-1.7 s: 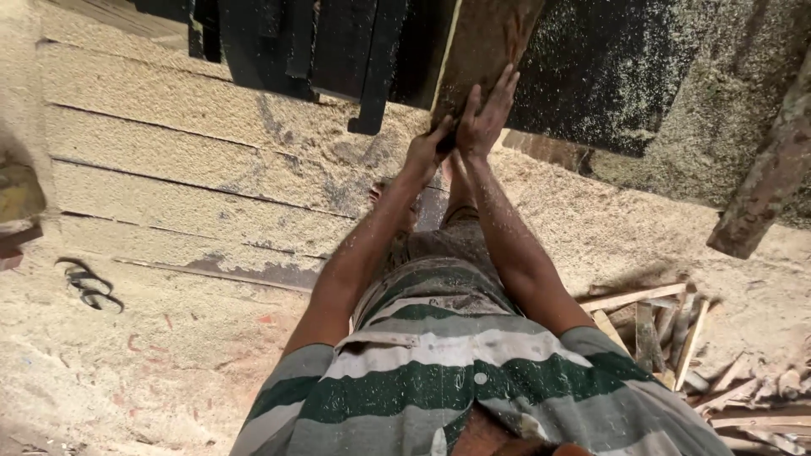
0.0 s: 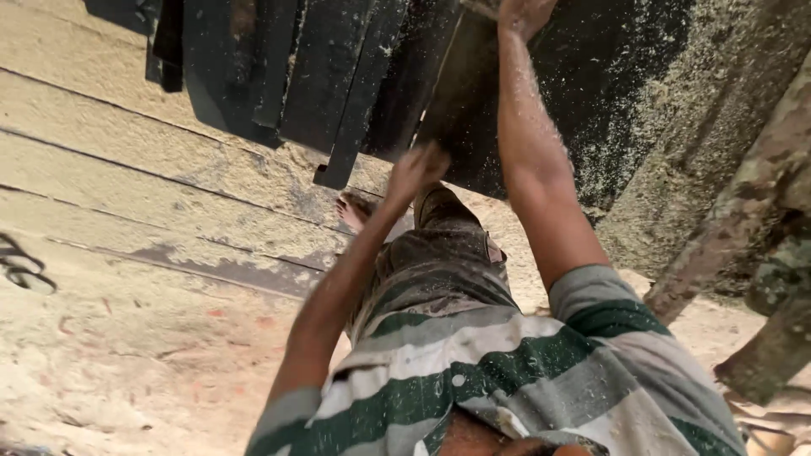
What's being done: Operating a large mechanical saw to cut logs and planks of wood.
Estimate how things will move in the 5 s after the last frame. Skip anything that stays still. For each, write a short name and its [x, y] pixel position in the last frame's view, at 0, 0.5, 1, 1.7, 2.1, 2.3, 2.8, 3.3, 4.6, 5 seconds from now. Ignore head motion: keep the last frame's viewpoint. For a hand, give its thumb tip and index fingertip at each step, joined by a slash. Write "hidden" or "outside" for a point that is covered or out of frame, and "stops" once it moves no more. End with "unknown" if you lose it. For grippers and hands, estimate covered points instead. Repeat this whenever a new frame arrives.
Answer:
wide brown wood slab: hidden hidden [537, 79] [354, 225] [341, 151] [349, 90] [294, 85] hidden hidden hidden
long thin mottled log: [748, 190] [748, 190] [748, 190] [748, 190] [748, 190] [748, 190] [748, 190] [748, 190] [440, 241] [467, 236]
long black guide bar: [366, 89] [366, 89] [297, 255] [139, 296] stops
left hand: [436, 148]/[440, 158] [308, 283]/[319, 282] [291, 267]/[307, 252] [314, 276]/[334, 290] [316, 169]/[332, 198] [310, 109]/[312, 109] [296, 159]/[309, 145] [249, 326]/[234, 332] [353, 347]/[328, 319] [377, 342]/[358, 305]

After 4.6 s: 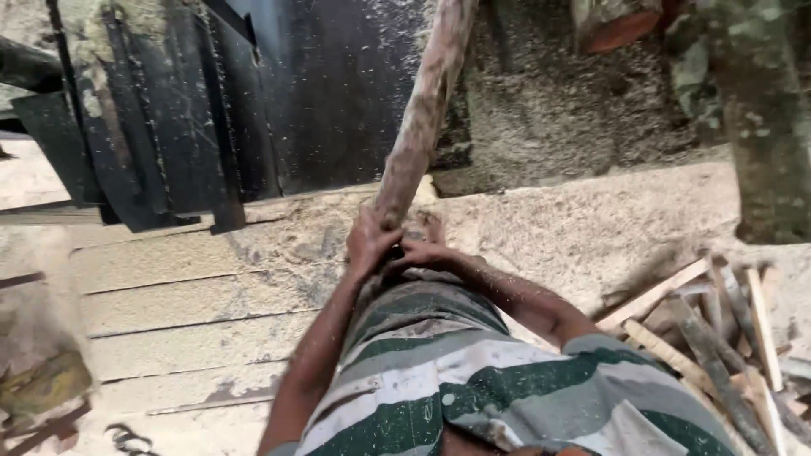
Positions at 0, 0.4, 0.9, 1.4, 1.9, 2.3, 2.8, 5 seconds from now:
long thin mottled log: [428, 95] [454, 97] [393, 81] [371, 119] [370, 174] [390, 177] [428, 148] hidden
left hand: [408, 226]/[380, 218] [435, 237]/[407, 218] [411, 191]/[423, 190] [429, 278]/[426, 264] [441, 335]/[436, 322] [455, 324]/[449, 311] [482, 285]/[474, 273] [366, 204]/[366, 208]
right hand: [386, 263]/[381, 241] [432, 219]/[436, 205] [401, 180]/[431, 143] [387, 249]/[419, 208] [395, 313]/[421, 270] [416, 304]/[440, 259] [447, 264]/[467, 222] outside

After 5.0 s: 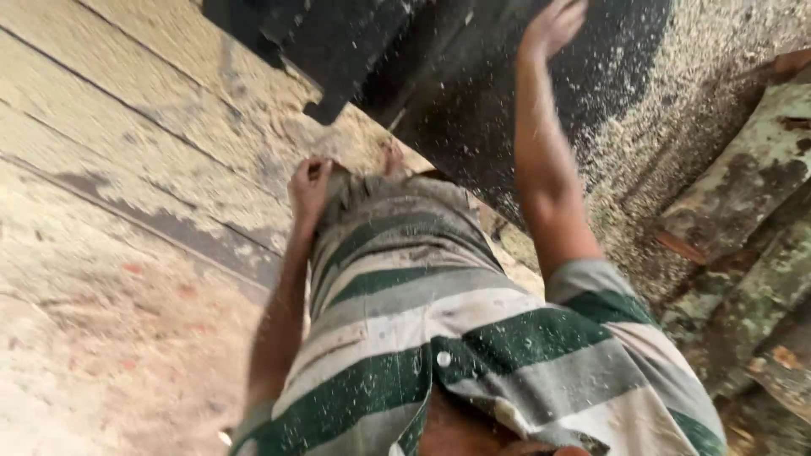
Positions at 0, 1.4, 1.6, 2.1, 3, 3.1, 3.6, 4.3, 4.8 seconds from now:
long thin mottled log: hidden [593, 157] [592, 150] [560, 178] [522, 192] [529, 183] [515, 166] [519, 116] [510, 128]
left hand: [330, 161]/[326, 162] [524, 192]/[496, 183] [557, 230]/[531, 181] [501, 256]/[478, 222] [428, 335]/[408, 294] [424, 324]/[403, 280] [432, 295]/[415, 239] [486, 192]/[467, 141] [506, 139]/[484, 100]
right hand: outside [536, 267]/[535, 256] [558, 253]/[539, 244] [522, 265]/[490, 260] [464, 241]/[495, 230] [468, 234]/[503, 225] [471, 201]/[491, 191] [538, 104]/[557, 99] [475, 173]/[515, 152]

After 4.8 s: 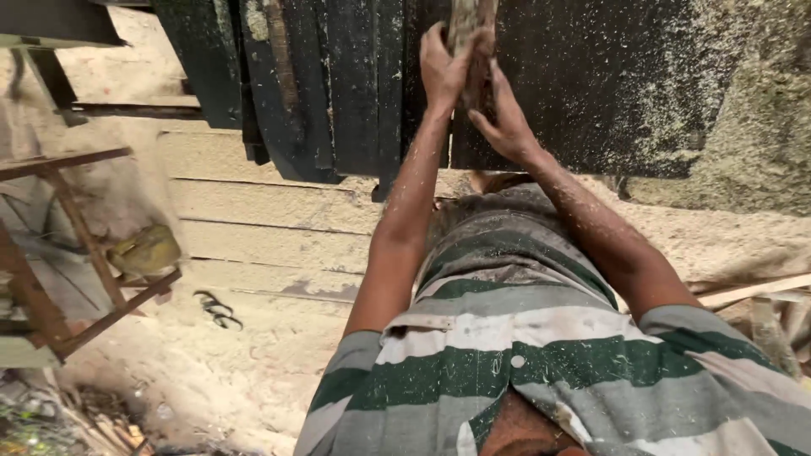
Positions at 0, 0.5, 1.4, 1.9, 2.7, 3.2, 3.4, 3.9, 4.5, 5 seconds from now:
long thin mottled log: [473, 38] [478, 2] [543, 53] [582, 84] [483, 91] [425, 181] [415, 187] [380, 180] [354, 130] hidden
long black guide bar: [390, 89] [390, 89] [390, 89] [435, 110] [391, 94] [391, 94] [391, 94] [391, 94] [391, 94] [296, 179]
left hand: [489, 45]/[446, 22] [406, 195]/[411, 196] [352, 75]/[325, 73] [439, 186]/[435, 179] [450, 214]/[446, 194] [430, 345]/[420, 317] [413, 343]/[406, 314] [386, 309]/[386, 286] [347, 234]/[337, 200] [300, 88]/[278, 64]
right hand: [469, 113]/[495, 59] [498, 9]/outside [439, 69]/[457, 30] [444, 150]/[445, 119] [451, 167]/[492, 130] [411, 276]/[445, 239] [397, 271]/[431, 237] [356, 248]/[407, 217] [333, 103]/[383, 83] [369, 159]/[382, 124]

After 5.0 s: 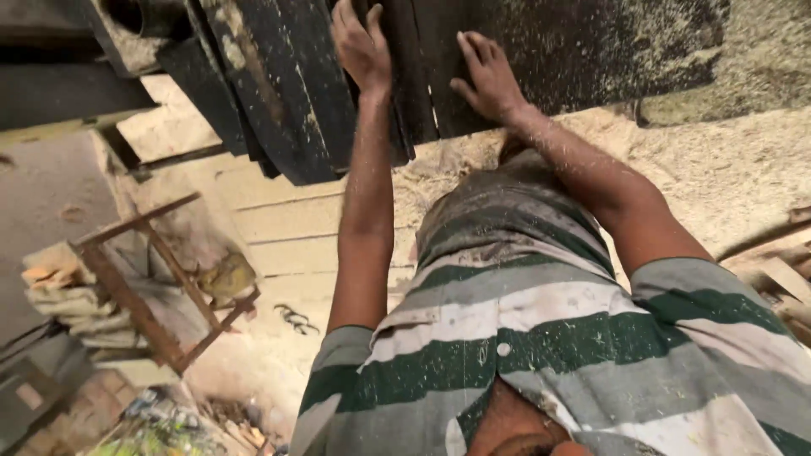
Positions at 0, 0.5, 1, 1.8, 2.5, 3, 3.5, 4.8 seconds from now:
long black guide bar: [395, 82] [399, 64] [427, 81] outside [343, 106] [202, 213] stops
left hand: [376, 15]/outside [413, 143]/[419, 146] [476, 173]/[464, 161] [414, 67]/[418, 86] [418, 156]/[409, 154] [394, 210]/[411, 211] [429, 177]/[427, 182] [471, 125]/[469, 129]
right hand: [451, 81]/[461, 32] [447, 93]/[459, 44] [434, 105]/[450, 82] [442, 55]/[446, 53] [400, 83]/[405, 48] [593, 34]/[591, 22] outside outside

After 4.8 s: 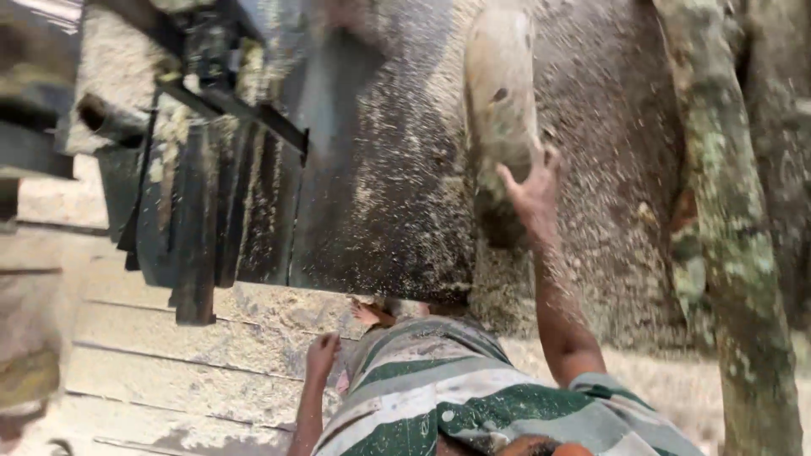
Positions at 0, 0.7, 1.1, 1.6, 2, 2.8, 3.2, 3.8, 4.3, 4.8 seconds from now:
thick curved log: [501, 120] [360, 164] [352, 141] [326, 235] [353, 269] [324, 316] [326, 276] [349, 198] [346, 178] [337, 191]
left hand: [337, 332]/[338, 335] [364, 273]/[363, 268] [361, 204]/[409, 192] [317, 306]/[326, 293] [376, 345]/[390, 329] [365, 396]/[363, 369] [360, 361]/[364, 342] [386, 278]/[368, 268] [364, 217]/[357, 215] [370, 233]/[389, 242]
right hand: [497, 172]/[539, 142] [398, 215]/[433, 158] [394, 189]/[428, 155] [340, 294]/[364, 284] [420, 324]/[423, 302] [360, 391]/[389, 347] [363, 355]/[400, 307] [381, 271]/[413, 229] [372, 213]/[410, 182] [371, 218]/[410, 208]

